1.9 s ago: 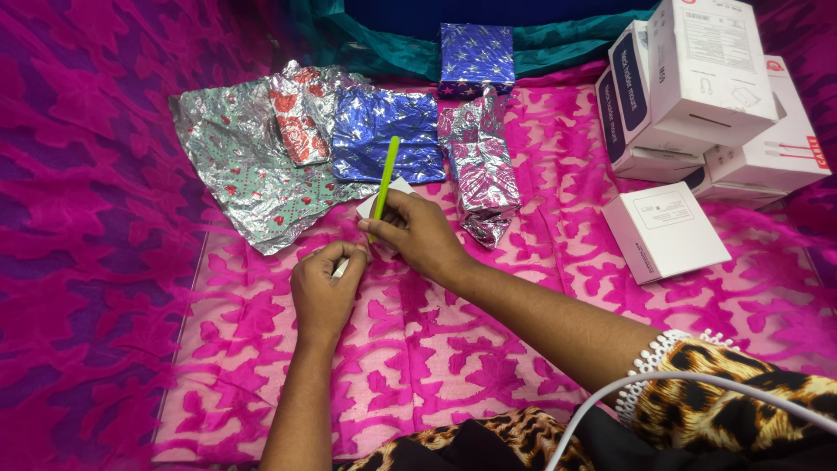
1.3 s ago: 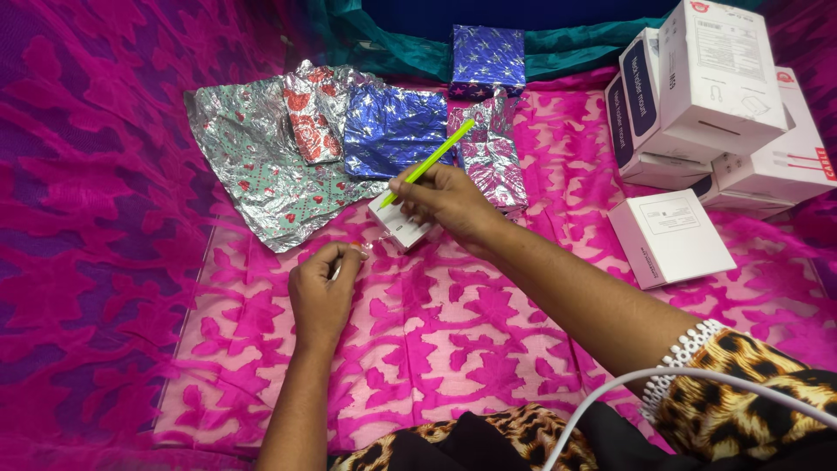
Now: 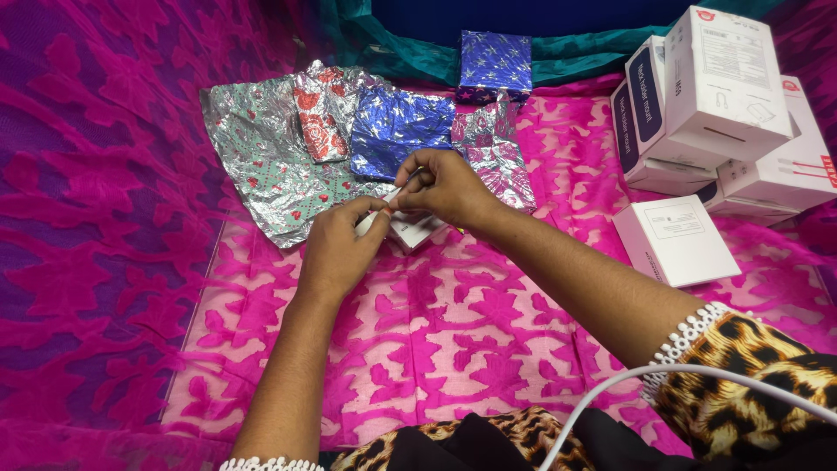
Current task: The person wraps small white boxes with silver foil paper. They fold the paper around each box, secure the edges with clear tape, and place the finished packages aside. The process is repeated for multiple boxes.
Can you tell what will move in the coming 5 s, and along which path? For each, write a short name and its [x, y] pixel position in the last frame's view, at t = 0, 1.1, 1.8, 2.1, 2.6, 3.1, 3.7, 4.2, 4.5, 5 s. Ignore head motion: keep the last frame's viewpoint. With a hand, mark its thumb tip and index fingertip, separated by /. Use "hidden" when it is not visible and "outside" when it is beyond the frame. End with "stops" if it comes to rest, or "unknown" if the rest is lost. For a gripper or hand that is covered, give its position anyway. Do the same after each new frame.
small white box: [413, 228] [403, 219] [406, 207] [413, 205] [433, 208] [432, 196] stops
box in pink-silver foil: [497, 162] [497, 162] [497, 162] [497, 162] [497, 162] [497, 162] [515, 162] stops
left hand: [387, 213]/[387, 206] [370, 217]/[365, 208] [393, 222]/[389, 227] [410, 202]/[402, 208] [424, 187]/[421, 193] [464, 205]/[458, 208] [509, 224]/[508, 215] [506, 243]/[519, 225] [508, 242]/[515, 234] [512, 223]/[516, 216]
right hand: [398, 200]/[400, 187] [401, 204]/[415, 175] [417, 200]/[420, 183] [430, 202]/[414, 177] [434, 217]/[415, 170] [495, 202]/[485, 191] [559, 214]/[560, 193] [529, 248]/[533, 224] [525, 251]/[531, 226] [524, 234]/[532, 214]

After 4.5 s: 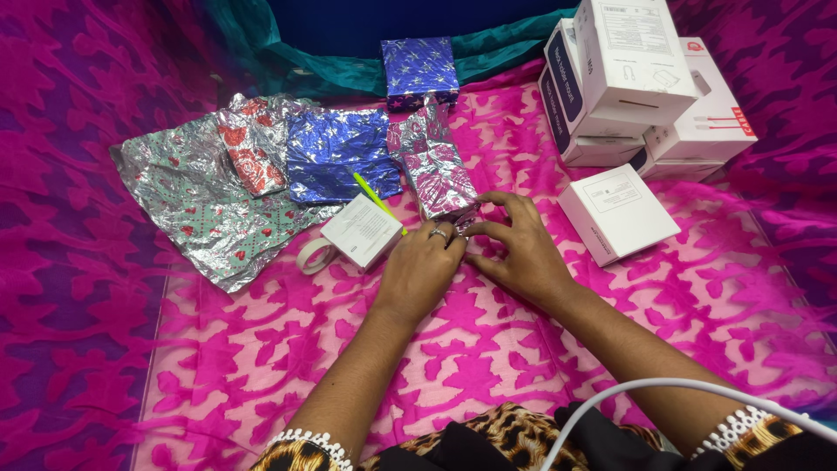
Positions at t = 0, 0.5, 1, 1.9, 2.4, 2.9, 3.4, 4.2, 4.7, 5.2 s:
left hand: [450, 253]/[455, 243] [450, 234]/[452, 226] [449, 224]/[443, 218] [453, 220]/[450, 199] [453, 224]/[449, 198] [454, 224]/[449, 195] [454, 219]/[450, 201] [447, 216]/[448, 204] stops
right hand: [468, 258]/[469, 233] [464, 242]/[467, 220] [461, 231]/[466, 215] [457, 221]/[464, 211] [460, 229]/[458, 209] [461, 228]/[464, 212] [460, 216]/[465, 205] [469, 242]/[466, 216] [459, 223]/[461, 203] [460, 226]/[459, 206]

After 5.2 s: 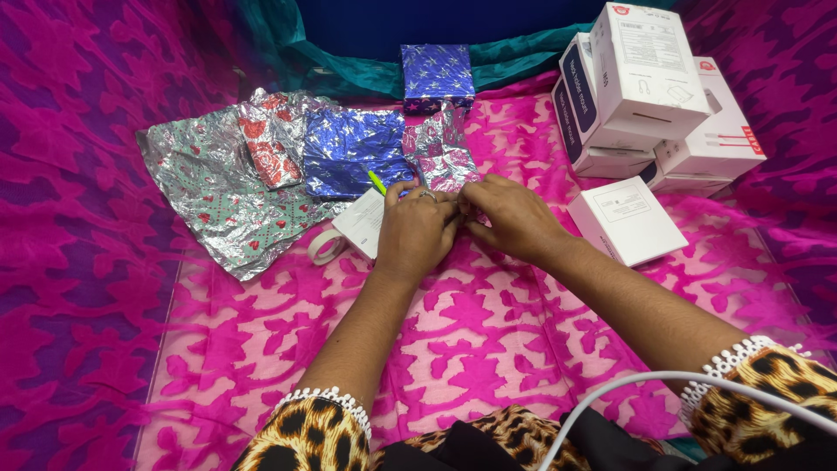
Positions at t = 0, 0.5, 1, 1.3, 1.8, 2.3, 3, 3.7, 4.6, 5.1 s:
box in pink-silver foil: [445, 165] [446, 164] [444, 165] [444, 165] [440, 166] [440, 165] [445, 170] [452, 175] [474, 191] [467, 188]
left hand: [459, 215]/[460, 208] [458, 215]/[458, 208] [468, 219]/[460, 205] [467, 218]/[460, 205] [473, 222]/[460, 201] [439, 202]/[450, 178] [444, 208]/[444, 181] [447, 215]/[414, 169] [436, 190]/[439, 181] [428, 202]/[440, 181]
right hand: [470, 228]/[471, 208] [469, 226]/[471, 205] [471, 217]/[470, 194] [470, 210]/[470, 187] [471, 203]/[468, 173] [467, 201]/[460, 167] [457, 189]/[468, 166] [456, 222]/[485, 151] [514, 182]/[504, 133] [490, 173]/[512, 152]

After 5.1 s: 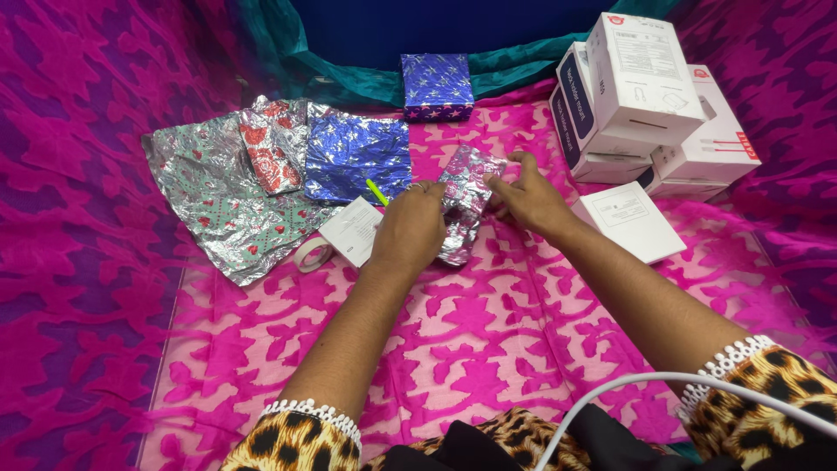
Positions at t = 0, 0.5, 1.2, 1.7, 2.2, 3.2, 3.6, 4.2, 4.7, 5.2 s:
lime green pen-style cutter: [379, 195] [379, 195] [379, 195] [379, 195] [379, 195] [386, 223] [354, 216] [377, 171] [342, 202] [335, 214]
roll of clear tape: [313, 254] [313, 254] [313, 254] [313, 254] [313, 254] hidden hidden [244, 281] [256, 285] [279, 292]
small white box: [353, 230] [353, 230] [353, 230] [353, 230] [353, 230] [338, 264] [301, 245] [312, 272] stops
box in pink-silver foil: [467, 194] [461, 212] [460, 204] [461, 203] [458, 206] [423, 222] stops
left hand: [428, 207]/[440, 187] [449, 208]/[447, 196] [456, 231]/[444, 198] [462, 235]/[444, 197] [450, 244]/[435, 205] [353, 268]/[321, 242] [325, 267]/[295, 238] [318, 260]/[310, 247] [322, 261]/[318, 251] [320, 269]/[310, 251]
right hand: [490, 179]/[511, 159] [473, 195]/[484, 177] [462, 218]/[482, 184] [467, 233]/[483, 185] [467, 234]/[488, 180] [413, 253]/[409, 240] [394, 238]/[393, 208] [370, 201]/[371, 190] [341, 221]/[338, 220] [327, 232]/[325, 233]

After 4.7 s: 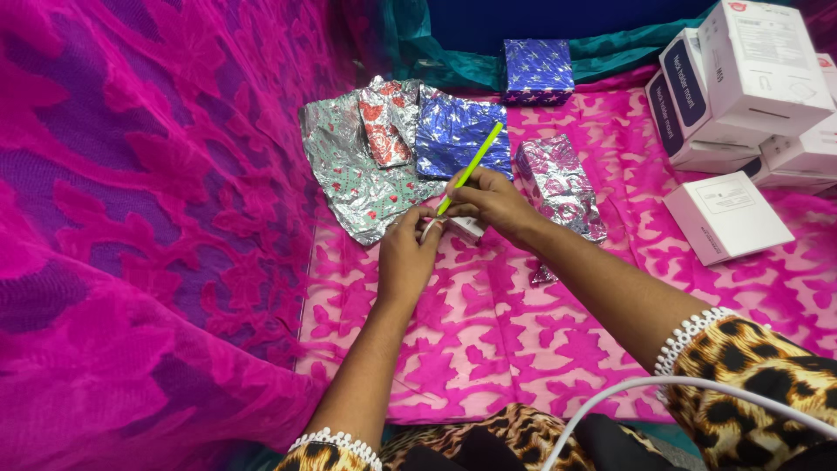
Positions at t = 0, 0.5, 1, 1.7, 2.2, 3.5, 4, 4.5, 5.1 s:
lime green pen-style cutter: [469, 169] [460, 179] [461, 175] [454, 174] [445, 184] [445, 191] [476, 145] [465, 170] [470, 165]
roll of clear tape: [429, 229] [425, 237] [426, 232] [418, 259] [424, 254] [426, 253] [424, 250] [460, 236] [480, 233]
left hand: [438, 225]/[433, 216] [432, 234]/[421, 218] [420, 224]/[420, 219] [421, 231]/[422, 239] [420, 227]/[420, 247] [416, 231]/[415, 245] [409, 233]/[419, 237] [449, 234]/[452, 226] [470, 235]/[464, 220]
right hand: [453, 190]/[448, 189] [442, 200]/[437, 201] [442, 190]/[439, 195] [436, 197]/[434, 196] [429, 210]/[428, 200] [429, 217]/[434, 206] [449, 163]/[445, 165] [471, 183]/[478, 170] [471, 215]/[477, 197]

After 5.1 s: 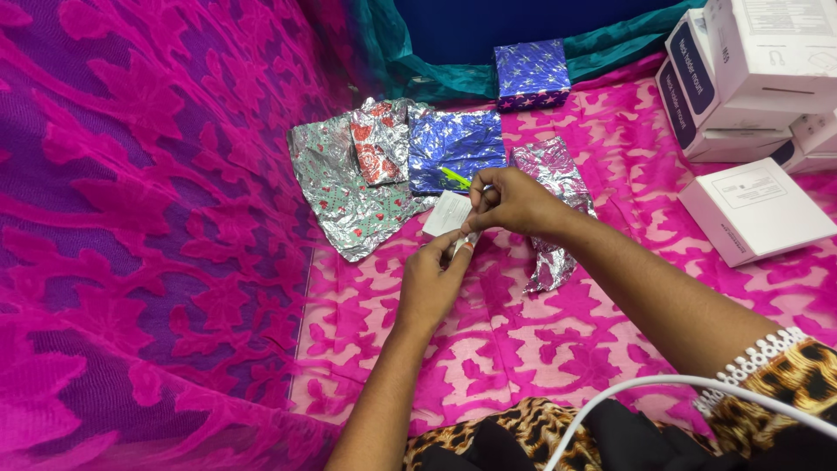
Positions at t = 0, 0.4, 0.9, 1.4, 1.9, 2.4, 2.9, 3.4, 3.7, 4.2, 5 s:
strip of clear tape: hidden hidden hidden hidden hidden hidden hidden [445, 215] [452, 186] [506, 214] [581, 220]
left hand: [468, 247]/[463, 232] [459, 249]/[431, 228] [437, 250]/[433, 240] [435, 244]/[443, 242] [431, 237]/[441, 241] [429, 231]/[431, 236] [432, 224]/[429, 228] [435, 219]/[434, 223] [430, 204]/[433, 207] [493, 217]/[490, 217] [568, 220]/[564, 223]
right hand: [470, 227]/[475, 209] [466, 231]/[479, 207] [463, 233]/[474, 206] [464, 236]/[471, 201] [464, 234]/[470, 204] [464, 233]/[466, 190] [456, 235]/[461, 197] [457, 233]/[466, 199] [453, 231]/[465, 200] [534, 206]/[527, 194] [600, 221]/[593, 219]

